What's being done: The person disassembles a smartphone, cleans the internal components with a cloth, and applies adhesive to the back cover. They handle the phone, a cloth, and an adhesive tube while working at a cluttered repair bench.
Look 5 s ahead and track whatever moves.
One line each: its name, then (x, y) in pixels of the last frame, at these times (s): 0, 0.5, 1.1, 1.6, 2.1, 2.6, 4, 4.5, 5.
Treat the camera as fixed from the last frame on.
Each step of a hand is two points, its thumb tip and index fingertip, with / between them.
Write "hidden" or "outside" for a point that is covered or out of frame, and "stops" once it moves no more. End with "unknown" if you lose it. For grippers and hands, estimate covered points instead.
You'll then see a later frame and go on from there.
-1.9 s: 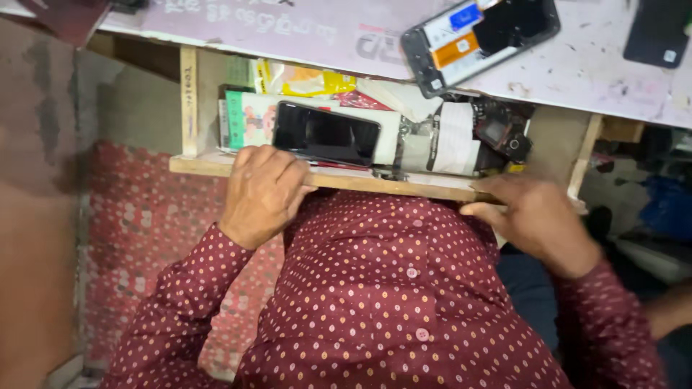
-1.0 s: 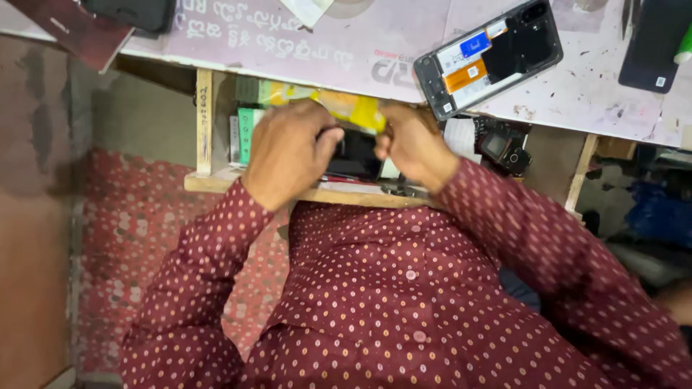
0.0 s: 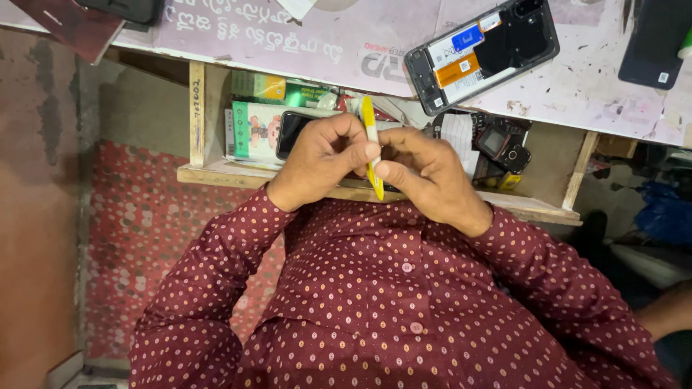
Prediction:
yellow and white plastic pouch: (372, 146) (388, 138) (379, 152) (366, 135) (410, 145) (411, 164) (433, 138) stops
orange cleaning cloth: hidden hidden hidden hidden hidden hidden (517, 41) (532, 28) (539, 33)
left hand: (373, 148)/(363, 154) (384, 148)/(374, 153) (377, 155)/(365, 160) (358, 143)/(347, 152) (395, 206)/(412, 114) (399, 186)/(419, 115) (470, 128)/(481, 43) (471, 126)/(492, 25) (472, 131)/(496, 29)
right hand: (381, 169)/(373, 146) (390, 166)/(384, 140) (384, 176)/(383, 147) (401, 164)/(395, 154) (409, 158)/(394, 153) (400, 175)/(396, 166) (548, 54)/(544, 25) (549, 52)/(544, 16) (551, 58)/(547, 19)

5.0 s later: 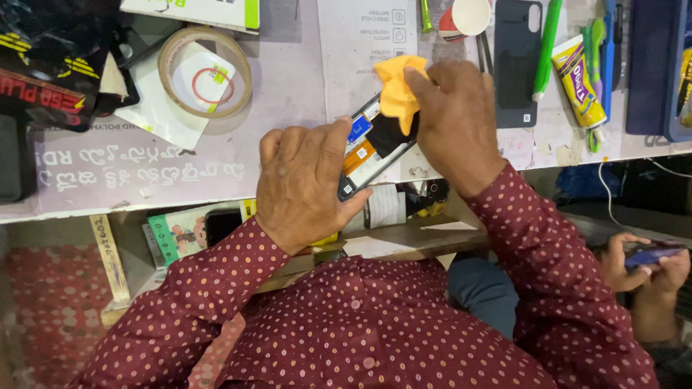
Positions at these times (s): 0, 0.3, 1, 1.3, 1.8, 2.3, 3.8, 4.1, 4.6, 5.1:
orange cleaning cloth: (400, 91) (395, 96) (425, 135) (424, 135) (420, 140) (420, 140) (422, 85) (400, 89) (407, 85) (409, 79)
left hand: (365, 193)/(347, 115) (363, 192)/(345, 117) (402, 103)/(412, 80) (387, 103)/(410, 78) (384, 93)/(403, 85) (389, 97)/(398, 81) (364, 145)/(358, 133) stops
right hand: (418, 109)/(402, 80) (423, 110)/(408, 84) (427, 163)/(424, 133) (427, 165)/(426, 133) (424, 169)/(421, 134) (429, 162)/(423, 136) (418, 101)/(416, 99) (406, 98)/(400, 88) (404, 91)/(407, 84) (411, 99)/(403, 93)

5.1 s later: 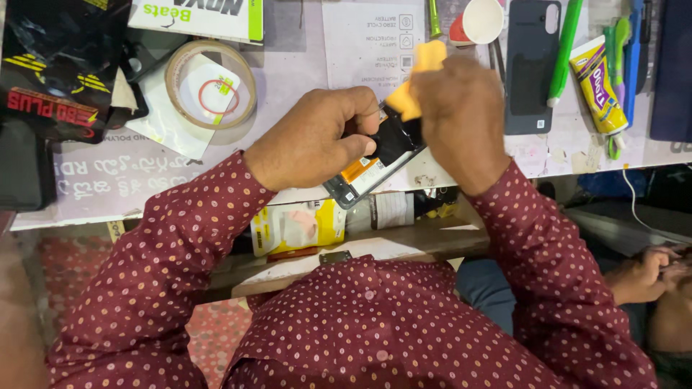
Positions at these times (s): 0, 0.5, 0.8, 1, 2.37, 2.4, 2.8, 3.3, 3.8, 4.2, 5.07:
orange cleaning cloth: (416, 81) (434, 96) (400, 145) (412, 152) (395, 140) (394, 140) (409, 153) (402, 143) (392, 142) (404, 138) (387, 213)
small black camera lens cover: hidden (379, 113) (395, 118) (406, 119) (391, 135) (391, 134) (388, 123) (385, 110) (381, 97) (383, 129) (308, 133)
left hand: (367, 146)/(364, 135) (375, 134)/(373, 115) (389, 118)/(387, 104) (398, 134)/(406, 100) (396, 143)/(407, 118) (398, 144)/(407, 120) (394, 149)/(401, 120) (379, 128)/(391, 99) (373, 110)/(362, 99) (385, 145)/(380, 133) (293, 126)/(303, 125)
right hand: (418, 101)/(410, 96) (441, 101)/(442, 94) (409, 138)/(408, 137) (424, 133)/(419, 134) (428, 153)/(418, 131) (428, 153)/(419, 131) (420, 150)/(420, 133) (427, 154)/(435, 112) (421, 163)/(415, 146) (394, 173)/(410, 143) (361, 227)/(359, 198)

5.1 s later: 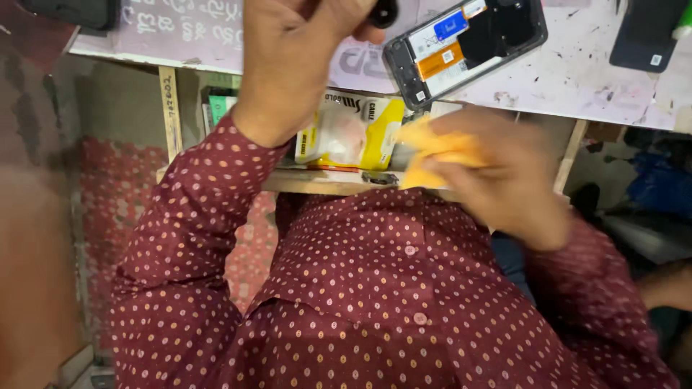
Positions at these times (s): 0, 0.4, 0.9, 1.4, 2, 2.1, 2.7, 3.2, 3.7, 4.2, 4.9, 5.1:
orange cleaning cloth: (438, 151) (356, 145) stops
small black camera lens cover: (382, 11) (438, 86) (491, 43) (513, 2) outside outside outside outside outside outside (530, 14) (527, 24)
blue toothbrush: outside outside outside outside outside outside (561, 23) (561, 31) (557, 38) (575, 31) outside outside
left hand: outside (426, 86)/(428, 72) (490, 56)/(502, 14) (507, 18)/outside (513, 14)/outside (509, 8)/outside (527, 4)/outside (521, 9)/outside outside (526, 8)/outside (579, 182)/(609, 148) (511, 74)/(533, 32)
right hand: (419, 151)/(424, 113) (448, 115)/(467, 77) (579, 96)/(610, 60) outside outside outside (591, 68)/(633, 12) (591, 68)/(634, 22) (580, 84)/(620, 35) (592, 75)/(640, 29) outside outside

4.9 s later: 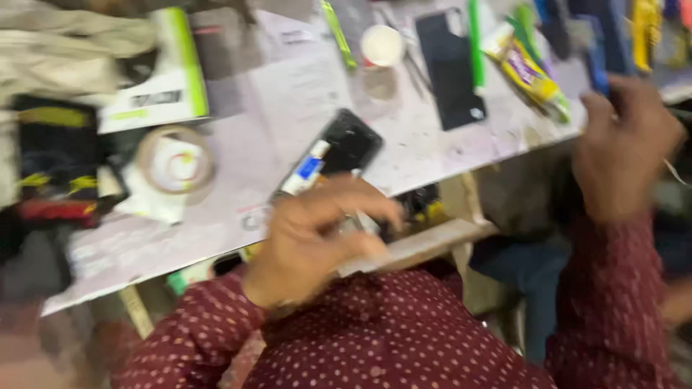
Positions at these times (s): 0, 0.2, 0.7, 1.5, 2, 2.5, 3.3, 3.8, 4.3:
small black camera lens cover: (328, 158) (333, 161) (344, 166) (340, 139) (326, 140) (322, 138) (329, 137) (331, 137) (306, 139)
blue toothbrush: (596, 67) (550, 68) (538, 78) stops
left hand: (383, 250)/(393, 223) (348, 188)/(346, 162) (355, 176)/(346, 130) (316, 165)/(314, 143) (322, 166)/(321, 157) (332, 171)/(329, 158) (340, 171)/(328, 164) (345, 188)/(335, 153) (335, 188)/(320, 144)
right hand: (596, 109)/(603, 99) (565, 96)/(573, 83) (367, 169)/(355, 146) (358, 145)/(352, 139) (348, 141)/(342, 131) (346, 140)/(340, 130) (351, 145)/(348, 131) (351, 140)/(346, 129) (354, 131)/(352, 127)

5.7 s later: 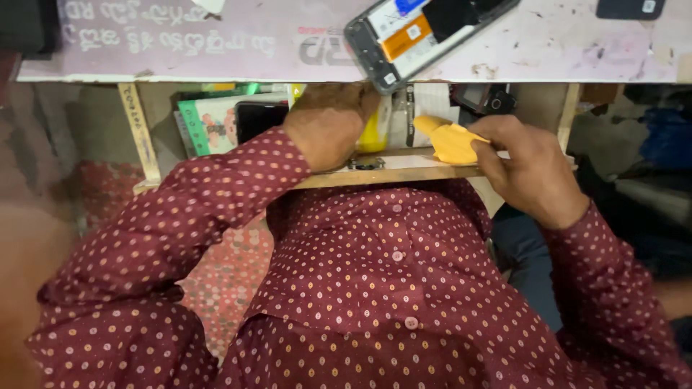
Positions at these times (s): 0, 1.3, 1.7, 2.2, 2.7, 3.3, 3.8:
yellow and white plastic pouch: (362, 128) (301, 124) (310, 135) (362, 142) (342, 97) hidden hidden
orange cleaning cloth: (452, 140) (345, 61) (252, 139) hidden hidden hidden hidden
wooden drawer: (355, 135) (355, 135) (355, 135) (355, 135) (366, 143) hidden hidden
left hand: (347, 138)/(372, 87) (308, 158)/(278, 69) (322, 160)/(280, 69) (352, 173)/(375, 96) (313, 194)/(263, 135) (316, 106)/outside (457, 92)/outside
right hand: (476, 145)/(478, 125) (405, 125)/(408, 109) (357, 172)/(314, 168) (376, 197)/(385, 176) (477, 198)/(483, 194) (516, 140)/(516, 131) (533, 18)/outside

